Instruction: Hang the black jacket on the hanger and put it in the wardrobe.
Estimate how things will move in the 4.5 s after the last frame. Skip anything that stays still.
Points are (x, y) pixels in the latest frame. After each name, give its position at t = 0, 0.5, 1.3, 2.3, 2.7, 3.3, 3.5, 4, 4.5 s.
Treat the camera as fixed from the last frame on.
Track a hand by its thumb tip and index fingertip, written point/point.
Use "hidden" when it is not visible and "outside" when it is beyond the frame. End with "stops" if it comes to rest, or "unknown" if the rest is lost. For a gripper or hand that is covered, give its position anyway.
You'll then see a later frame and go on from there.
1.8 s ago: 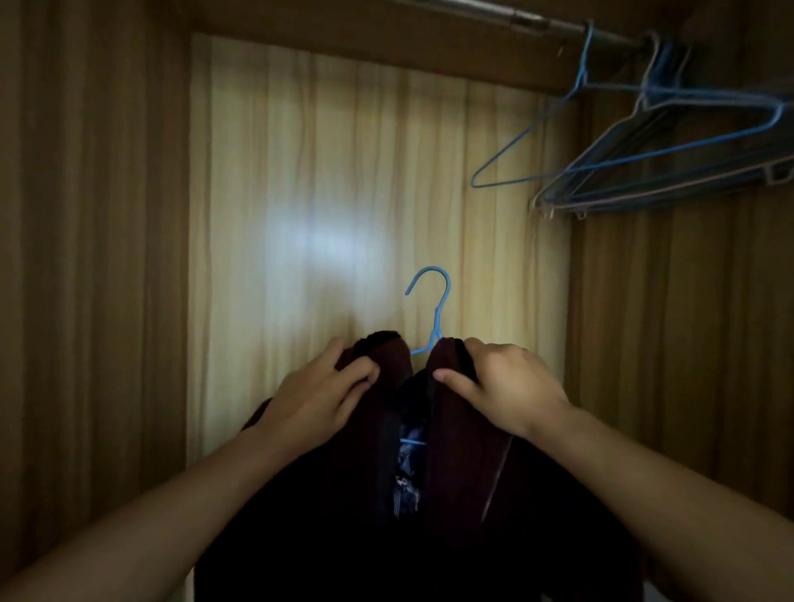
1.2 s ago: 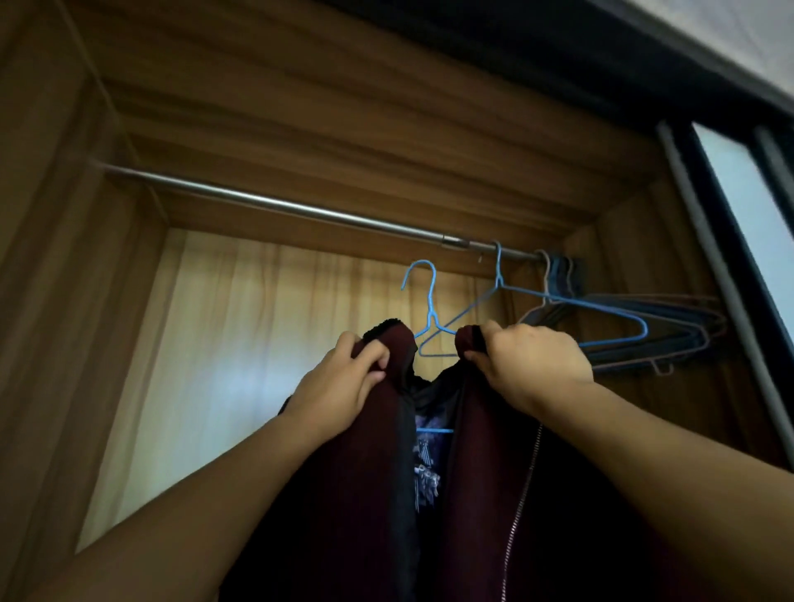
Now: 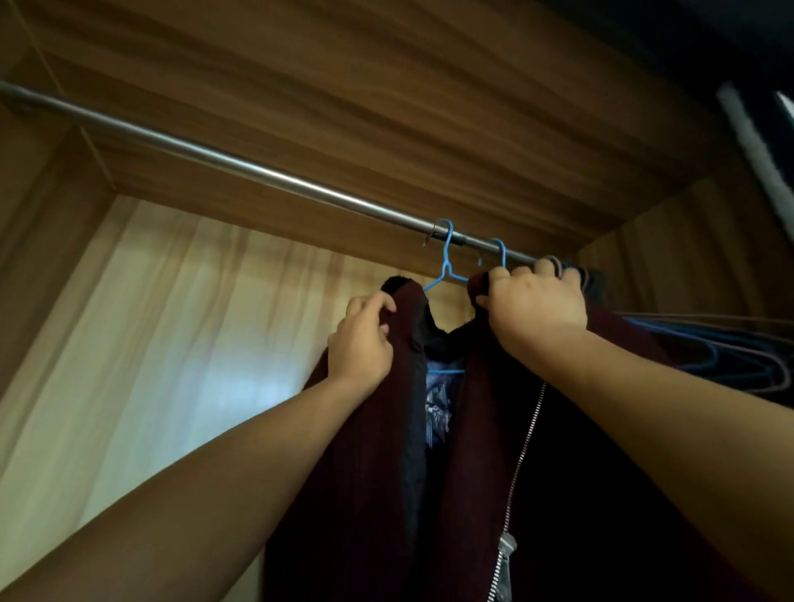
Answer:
maroon zip jacket with black collar: (447, 465) (478, 499) (455, 498) (468, 488) (461, 501) (489, 590) (496, 601) outside outside
left hand: (378, 330)/(393, 312) (375, 376)/(353, 357) (382, 384)/(362, 341) (444, 347)/(440, 363) (438, 404)/(429, 380) (393, 597)/(401, 585) outside outside unknown
right hand: (486, 290)/(503, 284) (486, 391)/(568, 327) (492, 457)/(466, 408) (472, 367)/(463, 350) (457, 415)/(463, 380) outside/(430, 598) outside unknown

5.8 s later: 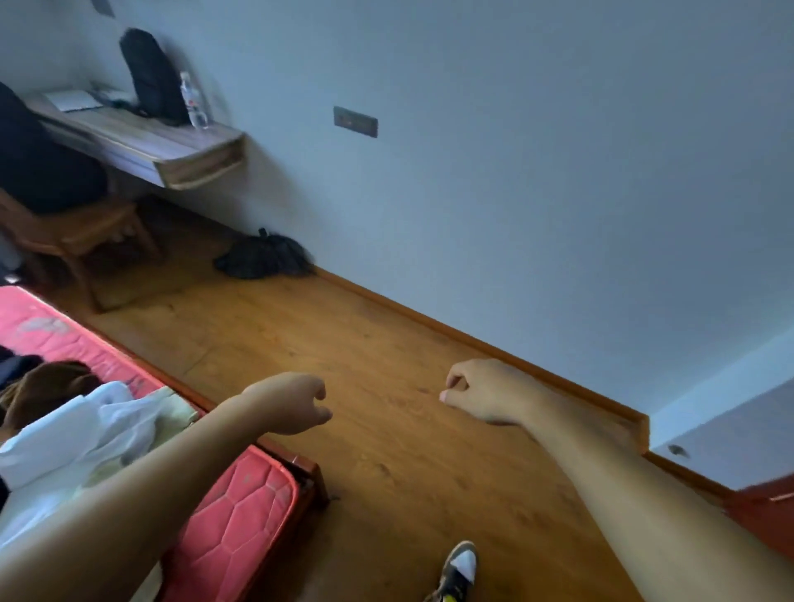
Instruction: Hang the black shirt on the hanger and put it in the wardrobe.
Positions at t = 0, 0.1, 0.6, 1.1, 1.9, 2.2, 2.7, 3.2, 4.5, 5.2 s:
black jacket with snap buttons: (15, 365) (15, 365) (15, 365) (15, 365) (15, 365) (15, 365) (15, 365) outside outside outside
left hand: (332, 412)/(321, 395) (331, 387)/(318, 375) (323, 307)/(307, 311) (226, 268)/(217, 279) (111, 237)/(111, 247) (65, 263)/(58, 282) outside outside outside outside
right hand: (438, 392)/(446, 388) (428, 363)/(434, 358) (381, 262)/(382, 264) (260, 217)/(262, 219) (102, 191)/(105, 195) (49, 218)/(42, 227) outside outside outside outside

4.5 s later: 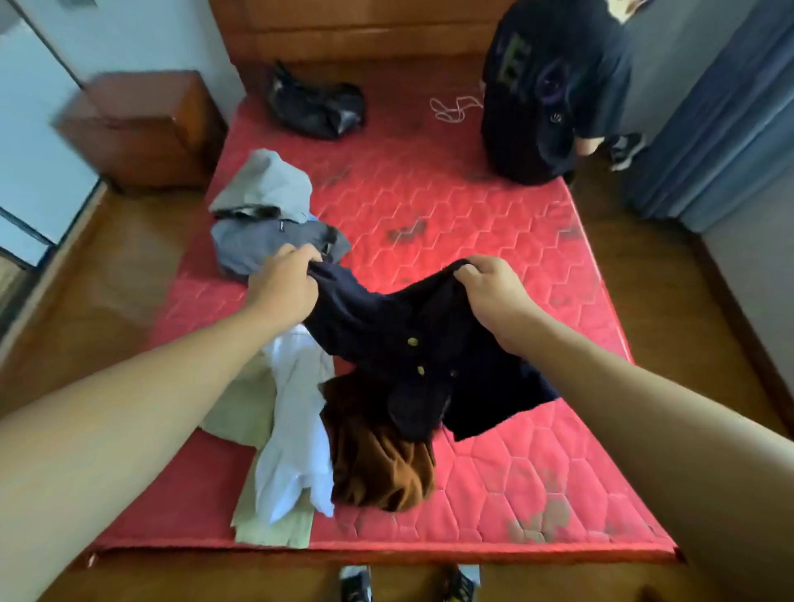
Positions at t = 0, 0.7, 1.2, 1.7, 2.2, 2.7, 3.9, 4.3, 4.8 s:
black jacket with snap buttons: (422, 348) (364, 354) (276, 379) (285, 334) (330, 338) (319, 371) (321, 351) (266, 388) (269, 349)
left hand: (298, 280)/(318, 267) (205, 207)/(226, 214) outside/(59, 37) outside (277, 401)/(274, 391) (151, 211)/(181, 213) (172, 368)/(194, 360) (114, 217)/(161, 199) (89, 298)/(68, 176)
right hand: (467, 275)/(465, 290) (351, 140)/(347, 136) (222, 394)/(263, 314) (258, 262)/(248, 265) (108, 116)/(72, 111) (291, 380)/(325, 363) (346, 183)/(331, 190) (159, 397)/(213, 332) (171, 217)/(174, 171)

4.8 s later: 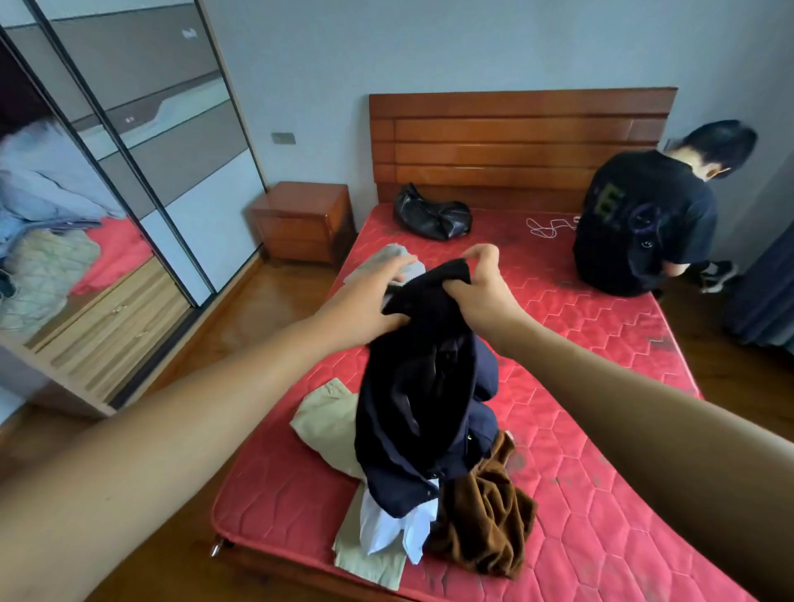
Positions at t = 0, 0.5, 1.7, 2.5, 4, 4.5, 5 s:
black jacket with snap buttons: (424, 385) (414, 383) (274, 422) outside outside outside outside
left hand: (404, 320)/(412, 261) (406, 283)/(441, 286) outside/(44, 261) outside outside outside outside
right hand: (454, 285)/(463, 264) (436, 384)/(443, 359) (351, 307)/(277, 261) outside outside outside outside

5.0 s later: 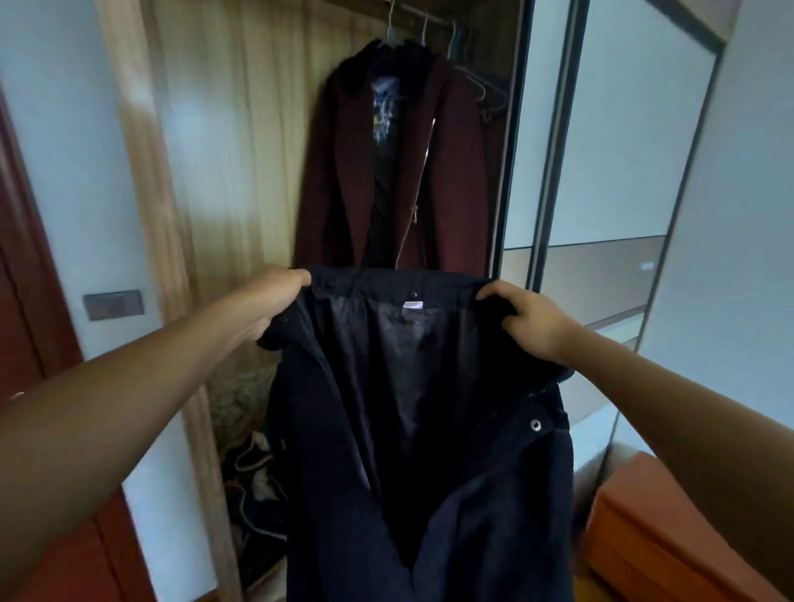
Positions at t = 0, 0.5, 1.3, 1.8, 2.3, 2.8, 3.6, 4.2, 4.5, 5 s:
black jacket with snap buttons: (422, 441) (394, 313) (335, 324) (333, 371) (340, 309) stops
blue wire hanger: (423, 37) (423, 37) (423, 37) (423, 37) (423, 37) (423, 37) (433, 51) (445, 44) (449, 31) (453, 54)
left hand: (308, 279)/(310, 294) (283, 212)/(287, 218) (248, 277)/(246, 286) (280, 352)/(262, 349) (298, 236)/(294, 241) (355, 149)/(349, 155) (398, 102)/(395, 107) (386, 102)/(394, 106) (388, 104)/(395, 107) (400, 107)/(404, 112)
right hand: (514, 321)/(480, 299) (434, 224)/(409, 212) (352, 270)/(334, 260) (346, 331)/(336, 316) (349, 220)/(348, 217) (395, 147)/(404, 149) (475, 86)/(472, 78) (480, 71)/(477, 66) (480, 68)/(480, 61) (486, 60)/(488, 62)

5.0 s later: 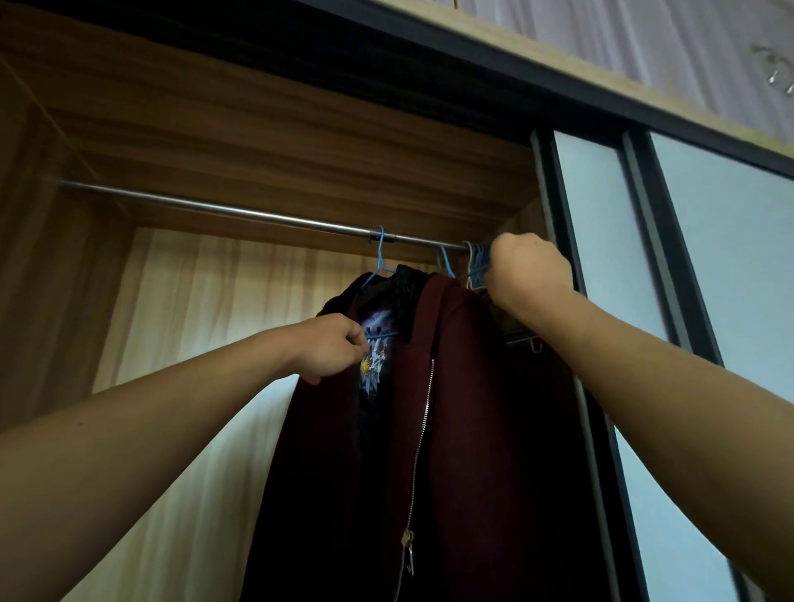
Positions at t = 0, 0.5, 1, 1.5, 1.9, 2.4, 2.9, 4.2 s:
blue wire hanger: (452, 269) (514, 339) (621, 584) outside outside outside outside outside
left hand: (359, 348)/(369, 355) (382, 356)/(395, 357) (448, 427)/(457, 409) (379, 538)/(393, 525) (192, 585)/outside outside outside outside
right hand: (498, 267)/(501, 269) (496, 258)/(496, 265) (509, 320)/(513, 324) (384, 382)/(393, 385) (243, 409)/(249, 416) (259, 422)/(241, 440) outside outside

